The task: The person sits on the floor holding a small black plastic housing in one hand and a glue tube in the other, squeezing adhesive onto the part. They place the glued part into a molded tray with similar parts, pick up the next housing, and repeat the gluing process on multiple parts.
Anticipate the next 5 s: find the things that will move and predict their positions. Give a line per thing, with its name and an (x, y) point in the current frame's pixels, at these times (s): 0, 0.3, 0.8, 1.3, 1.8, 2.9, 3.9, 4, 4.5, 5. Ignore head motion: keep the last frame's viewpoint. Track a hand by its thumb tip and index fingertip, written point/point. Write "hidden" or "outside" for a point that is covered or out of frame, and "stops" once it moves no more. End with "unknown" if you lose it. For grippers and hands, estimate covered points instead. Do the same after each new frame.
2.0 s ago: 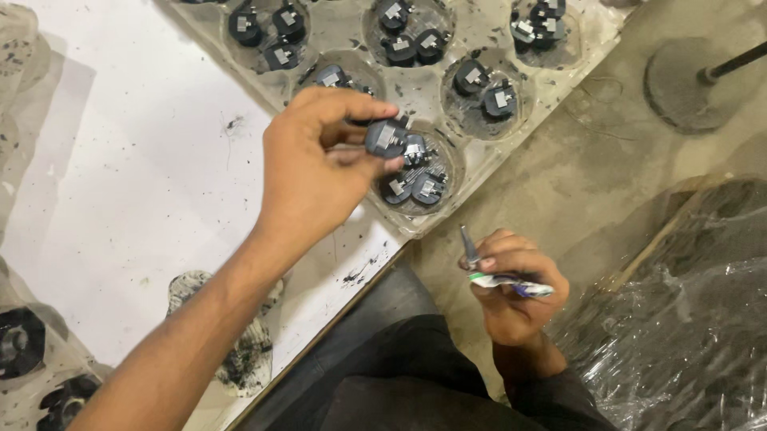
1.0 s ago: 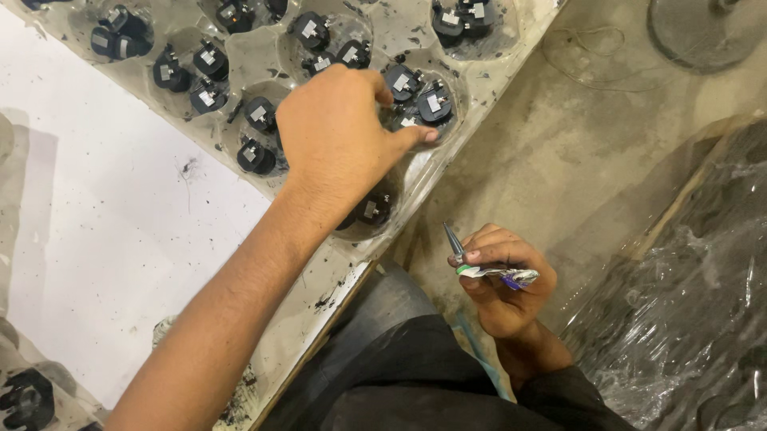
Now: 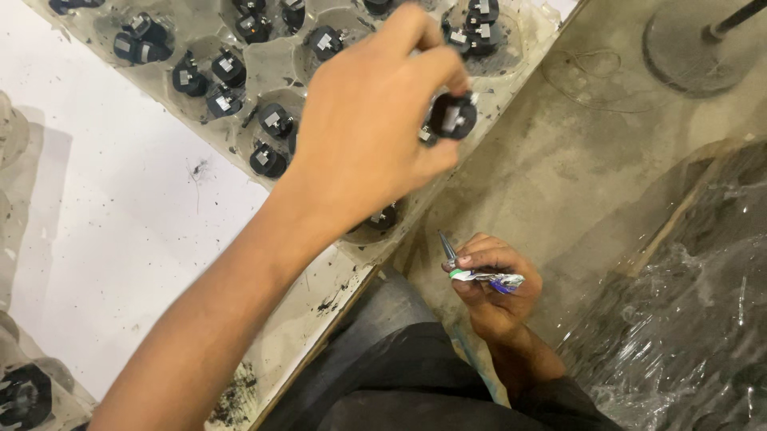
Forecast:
glue tube with nozzle: (479, 277) (460, 295) (408, 350) (376, 388) (379, 378) (388, 386) (568, 285) (565, 283) (552, 279) (551, 279)
small black plastic housing: (453, 116) (342, 218) (285, 317) (289, 332) (279, 355) (282, 353) (455, 108) (453, 111) (442, 115) (442, 115)
left hand: (444, 139)/(444, 96) (347, 245)/(330, 198) (286, 344)/(278, 267) (306, 340)/(279, 314) (294, 362)/(272, 326) (325, 349)/(298, 316) (465, 119)/(435, 95) (464, 125)/(431, 99) (512, 58)/(494, 51) unknown
right hand: (458, 275)/(466, 262) (430, 294)/(447, 278) (379, 350)/(387, 338) (366, 377)/(347, 381) (363, 374)/(354, 366) (371, 380)/(371, 374) (552, 281)/(559, 256) (549, 279)/(552, 256) (534, 277)/(532, 259) (535, 276)/(533, 258)

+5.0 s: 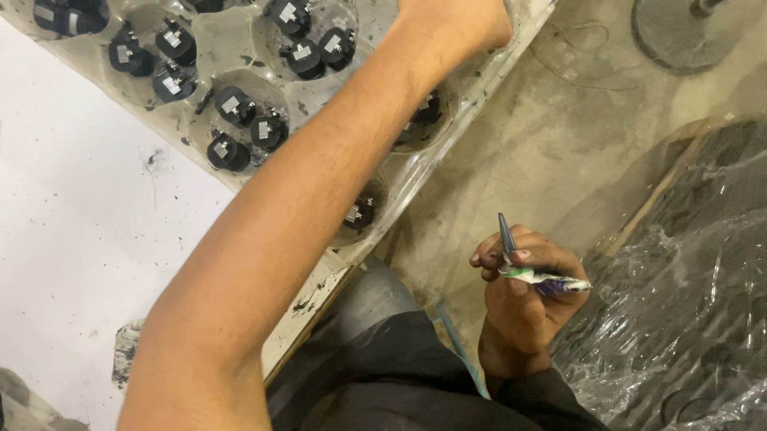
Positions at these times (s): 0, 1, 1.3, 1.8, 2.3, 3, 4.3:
glue tube with nozzle: (536, 278) (379, 385) (362, 385) (364, 378) (362, 384) (366, 386) (381, 383)
small black plastic housing: hidden (301, 339) (284, 351) (285, 347) (284, 346) (295, 339) (328, 355)
right hand: (519, 275)/(518, 255) (364, 389)/(350, 388) (350, 391)/(340, 392) (348, 389)/(345, 383) (344, 392)/(343, 386) (348, 397)/(348, 388) (364, 394)/(360, 383)

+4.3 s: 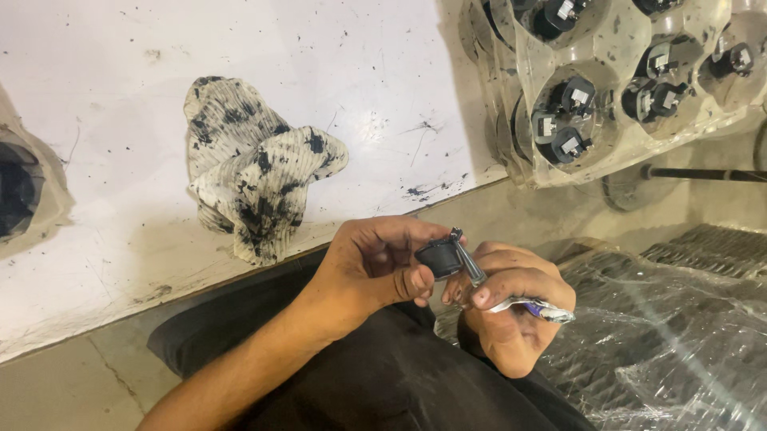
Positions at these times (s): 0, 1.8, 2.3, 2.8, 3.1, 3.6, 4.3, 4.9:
glue tube with nozzle: (520, 304) (632, 315) (583, 278) (583, 282) (520, 260) (466, 290) (469, 299) (470, 314)
small black plastic housing: hidden hidden hidden hidden (419, 125) (373, 234) (384, 242) (385, 240)
right hand: (487, 306)/(482, 295) (609, 307)/(613, 295) (571, 272)/(580, 257) (570, 267)/(573, 267) (508, 259)/(516, 243) (450, 287)/(438, 278) (440, 306)/(433, 300) (437, 311)/(432, 309)

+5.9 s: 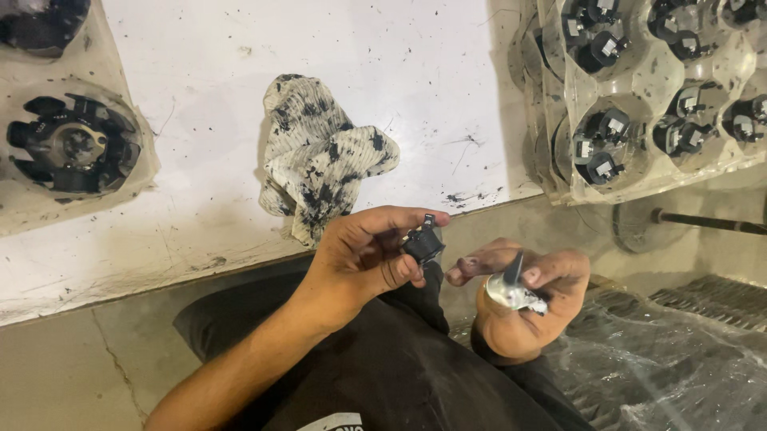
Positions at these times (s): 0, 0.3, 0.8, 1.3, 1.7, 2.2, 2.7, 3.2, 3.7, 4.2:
glue tube with nozzle: (513, 295) (494, 253) (472, 237) (471, 238) (486, 208) (448, 223) (443, 255) stops
small black plastic housing: (422, 243) (405, 231) (389, 225) (398, 228) (386, 223) (365, 228) (375, 246) stops
left hand: (414, 261)/(428, 218) (397, 248)/(410, 210) (382, 240)/(395, 207) (390, 242)/(406, 210) (379, 237)/(397, 206) (354, 240)/(370, 211) (360, 259)/(378, 222) (362, 266)/(385, 230) (364, 262)/(384, 227) (362, 258)/(382, 229)
right hand: (498, 289)/(521, 270) (481, 252)/(493, 237) (479, 239)/(489, 221) (476, 238)/(497, 227) (487, 214)/(505, 192) (473, 230)/(476, 211) (457, 256)/(473, 241) (452, 248)/(468, 239) (452, 247)/(464, 240) (448, 249)/(460, 238)

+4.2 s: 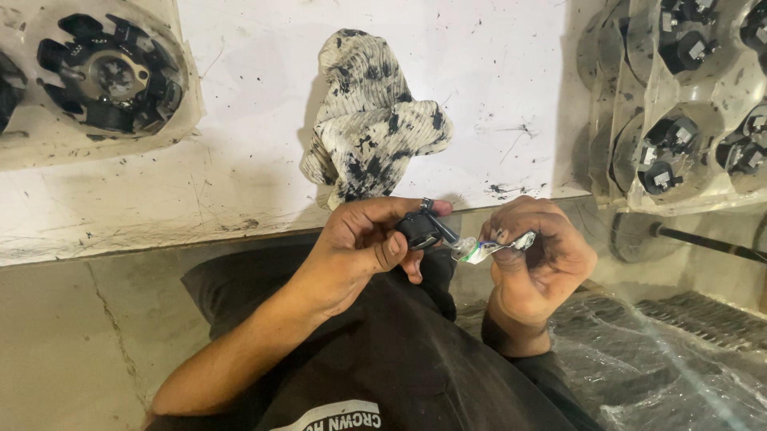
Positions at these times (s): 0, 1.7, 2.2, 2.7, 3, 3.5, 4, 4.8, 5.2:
glue tube with nozzle: (484, 248) (695, 345) (682, 322) (663, 300) (622, 280) (555, 273) (524, 270) (517, 266) (514, 267)
small black plastic housing: hidden hidden hidden hidden (597, 196) (499, 215) (478, 199) (470, 204) (466, 202)
right hand: (498, 241)/(508, 230) (700, 356)/(693, 356) (683, 335)/(679, 334) (667, 310)/(667, 310) (630, 285)/(632, 289) (564, 269)/(579, 274) (525, 264)/(546, 266) (530, 253)/(540, 263) (525, 251)/(535, 262)

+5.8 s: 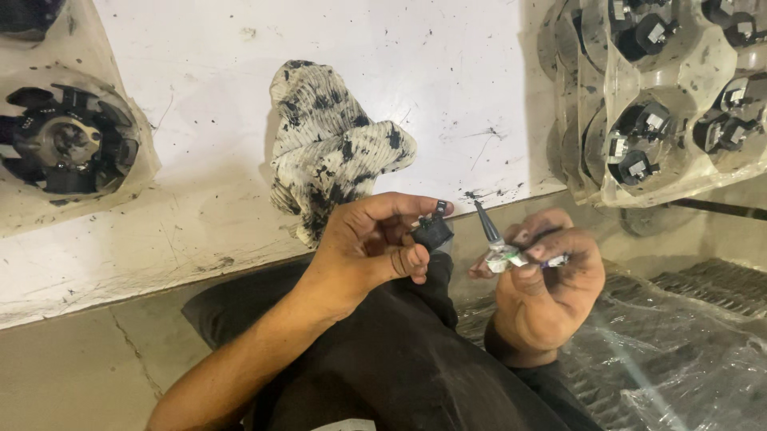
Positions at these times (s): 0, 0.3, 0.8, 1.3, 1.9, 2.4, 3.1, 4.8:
glue tube with nozzle: (513, 257) (506, 275) (479, 281) (476, 283) (501, 277) (533, 285) (519, 304) (641, 311)
small black plastic housing: (433, 230) (428, 234) (426, 248) (424, 247) (408, 216) (438, 204) (486, 231) hidden
left hand: (428, 253)/(437, 207) (419, 255)/(432, 211) (417, 263)/(440, 238) (416, 260)/(437, 241) (422, 243)/(399, 199) (452, 223)/(429, 185) (494, 247)/(476, 208) unknown
right hand: (524, 265)/(538, 252) (485, 281)/(514, 267) (470, 271)/(490, 267) (464, 270)/(483, 268) (477, 271)/(501, 260) (512, 281)/(525, 269) (497, 293)/(503, 280) (631, 299)/(634, 289)

